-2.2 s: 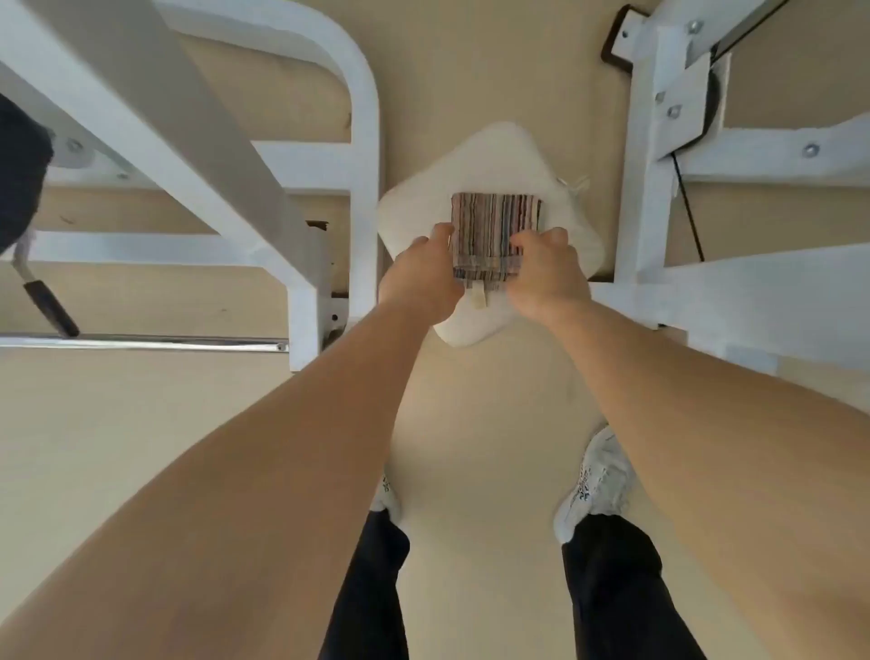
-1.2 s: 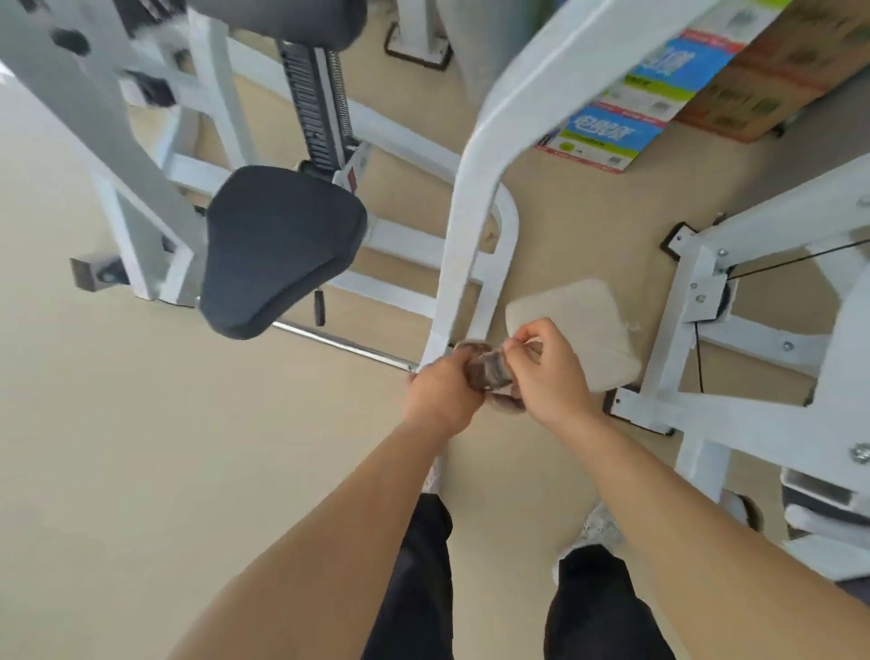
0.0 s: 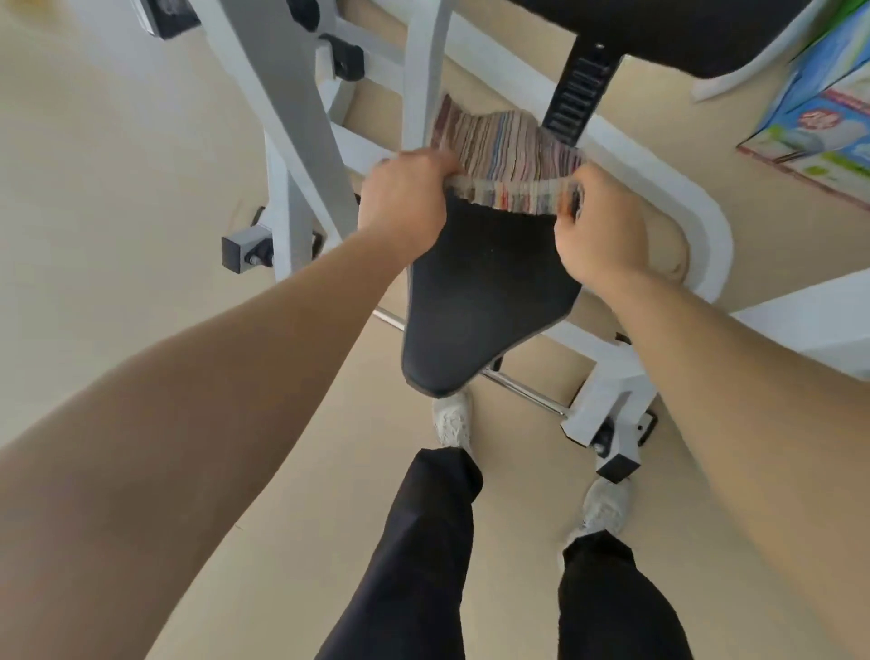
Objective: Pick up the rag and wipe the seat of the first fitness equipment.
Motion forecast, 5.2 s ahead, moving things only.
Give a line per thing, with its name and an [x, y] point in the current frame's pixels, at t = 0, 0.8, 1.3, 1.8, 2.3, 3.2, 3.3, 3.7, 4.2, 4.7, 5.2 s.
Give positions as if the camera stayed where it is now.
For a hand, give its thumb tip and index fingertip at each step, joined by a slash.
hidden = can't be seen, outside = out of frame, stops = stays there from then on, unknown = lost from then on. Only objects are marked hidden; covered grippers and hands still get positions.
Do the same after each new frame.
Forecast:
striped cloth rag: [506, 161] [488, 229] [482, 260] [458, 226] [450, 219] [441, 222] [433, 236] [432, 284] [445, 253] [435, 322] [447, 232]
left hand: [418, 187]/[448, 177] [485, 203]/[475, 170] [476, 241]/[469, 207] [435, 200]/[432, 184] [434, 184]/[443, 193] [429, 190]/[446, 203] [416, 210]/[431, 205] [410, 297]/[411, 277] [409, 252]/[404, 237] [404, 335]/[404, 314] [425, 207]/[428, 191]
right hand: [566, 209]/[567, 202] [491, 219]/[507, 182] [483, 257]/[497, 220] [447, 201]/[453, 170] [447, 177]/[452, 182] [441, 178]/[454, 184] [428, 196]/[440, 190] [406, 286]/[399, 262] [422, 239]/[429, 203] [418, 326]/[417, 287] [437, 204]/[435, 173]

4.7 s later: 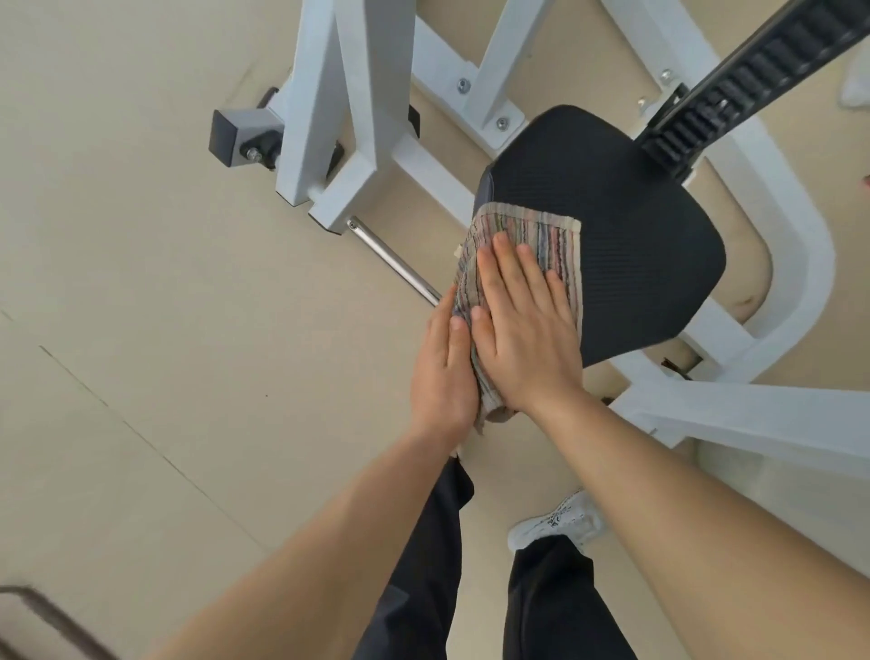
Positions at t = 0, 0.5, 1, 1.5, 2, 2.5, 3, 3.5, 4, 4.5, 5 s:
striped cloth rag: [506, 306] [538, 183] [623, 205] [582, 187] [662, 279] [669, 270] [623, 301] [551, 342] [511, 337] [499, 337] [548, 286]
left hand: [460, 314]/[462, 283] [522, 138]/[528, 117] [632, 174]/[644, 145] [584, 133]/[587, 109] [700, 279]/[720, 252] [697, 264]/[726, 233] [606, 311]/[648, 281] [525, 367]/[561, 326] [456, 380]/[503, 335] [463, 359]/[491, 302] [550, 265]/[576, 219]
right hand: [482, 306]/[490, 250] [544, 136]/[550, 91] [633, 185]/[668, 151] [595, 150]/[618, 110] [691, 292]/[708, 268] [717, 269]/[714, 251] [630, 322]/[683, 321] [555, 367]/[599, 359] [455, 383]/[529, 346] [463, 372]/[513, 317] [563, 280]/[609, 235]

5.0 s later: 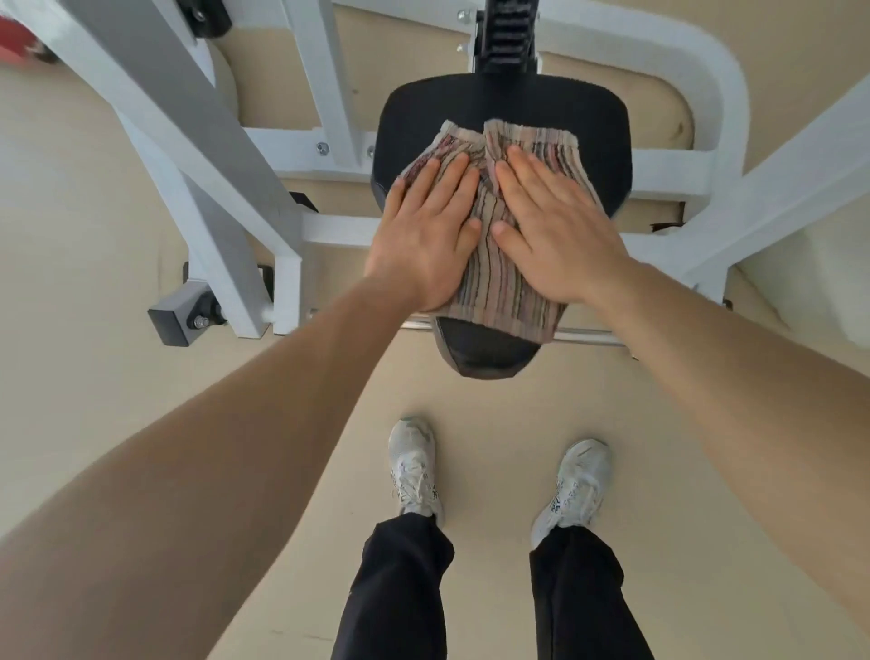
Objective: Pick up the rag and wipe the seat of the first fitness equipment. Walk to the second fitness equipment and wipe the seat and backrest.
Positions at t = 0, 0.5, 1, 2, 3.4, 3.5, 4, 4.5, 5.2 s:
striped cloth rag: [489, 231] [471, 299] [471, 271] [512, 307] hidden hidden hidden hidden hidden
left hand: [476, 212]/[469, 162] [457, 320]/[423, 275] [446, 251]/[412, 209] [491, 337]/[501, 297] unknown
right hand: [495, 216]/[504, 153] [474, 319]/[470, 269] [468, 268]/[487, 213] [525, 344]/[531, 311] unknown

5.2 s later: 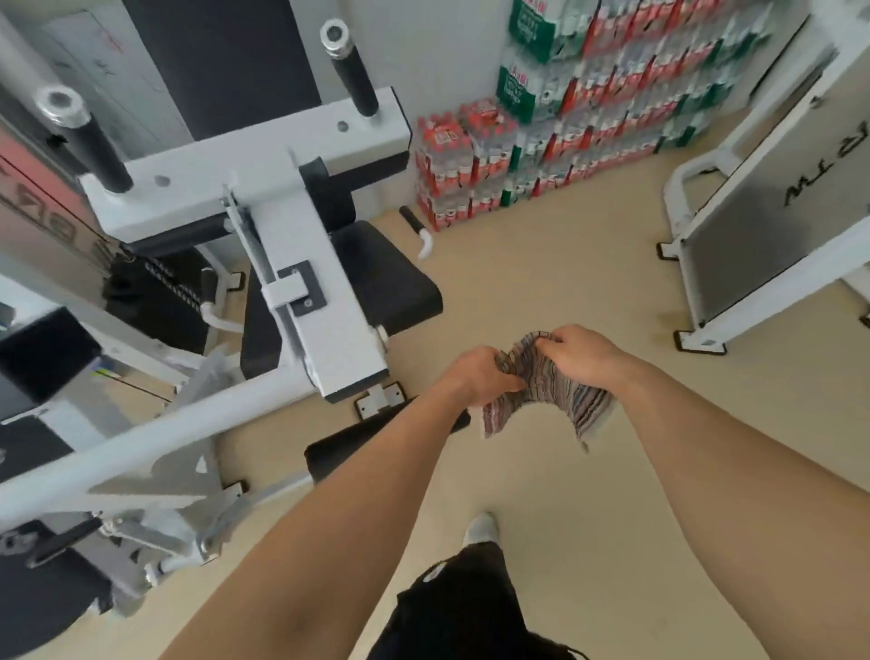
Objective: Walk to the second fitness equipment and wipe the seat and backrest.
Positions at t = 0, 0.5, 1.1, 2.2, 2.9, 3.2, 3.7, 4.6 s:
striped cloth rag: [541, 380] [546, 233] [476, 184] [328, 192] [340, 268] [358, 260] [365, 252] [344, 257]
left hand: [520, 382]/[501, 383] [526, 246]/[515, 257] [459, 204]/[465, 200] [335, 199]/[334, 199] [334, 267]/[317, 283] [356, 261]/[338, 276] [364, 251]/[345, 263] [336, 256]/[317, 269]
right hand: [538, 341]/[557, 365] [531, 224]/[546, 228] [472, 177]/[486, 169] [329, 184]/[330, 185] [338, 264]/[314, 264] [360, 258]/[336, 261] [369, 249]/[347, 252] [350, 253]/[329, 254]

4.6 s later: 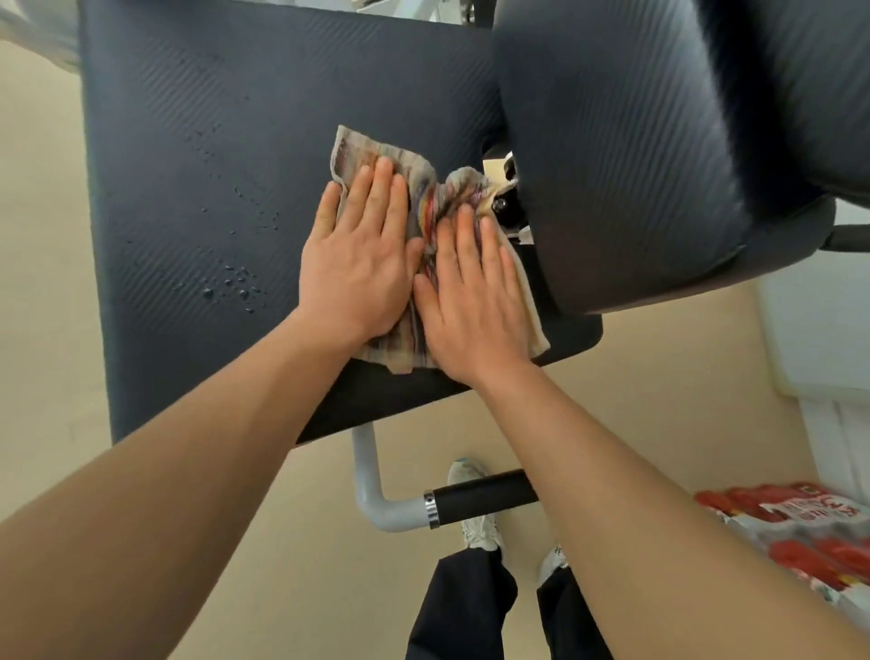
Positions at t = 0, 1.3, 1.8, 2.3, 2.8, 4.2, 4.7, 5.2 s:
striped cloth rag: [427, 256] [208, 210] [253, 313] [218, 102] [230, 146] [450, 88] [442, 68] [433, 48]
left hand: [413, 232]/[390, 176] [170, 210]/[89, 183] [224, 314]/[131, 294] [182, 95]/[89, 67] [201, 142]/[154, 87] [462, 29]/[459, 31] unknown
right hand: [423, 274]/[455, 217] [210, 218]/[197, 154] [268, 315]/[260, 252] [208, 85]/[199, 29] [230, 147]/[222, 89] unknown

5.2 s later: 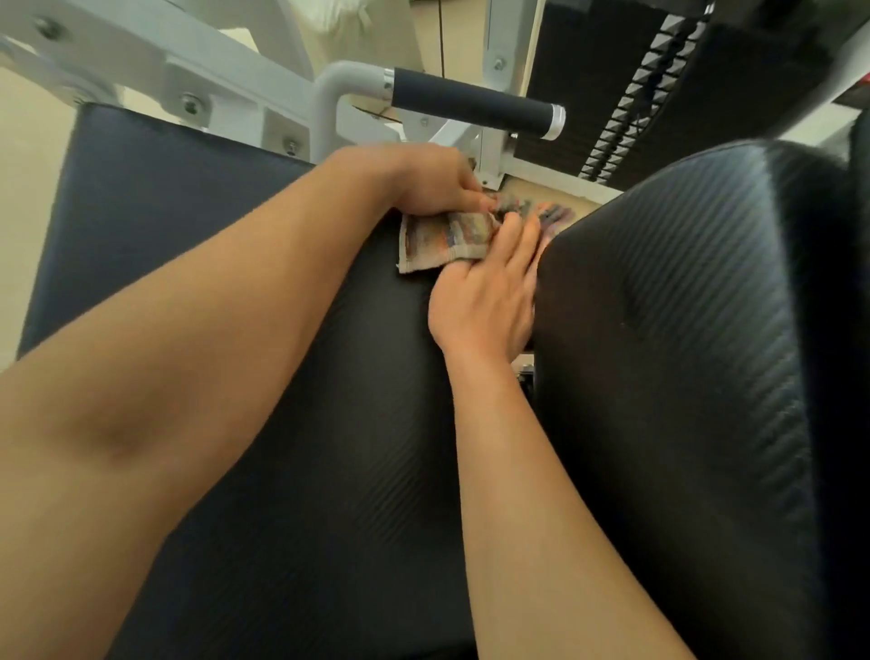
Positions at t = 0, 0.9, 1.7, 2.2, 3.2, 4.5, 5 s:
striped cloth rag: [473, 237] [309, 215] [399, 239] [330, 367] [536, 561] [443, 596] outside
left hand: [493, 198]/[489, 213] [276, 151]/[292, 162] [399, 189]/[407, 194] [306, 411]/[280, 337] [558, 605]/[555, 514] outside/[421, 601] outside
right hand: [473, 246]/[518, 210] [310, 162]/[306, 168] [437, 190]/[456, 211] [332, 421]/[394, 354] [584, 564]/[565, 526] [457, 616]/[489, 591] outside

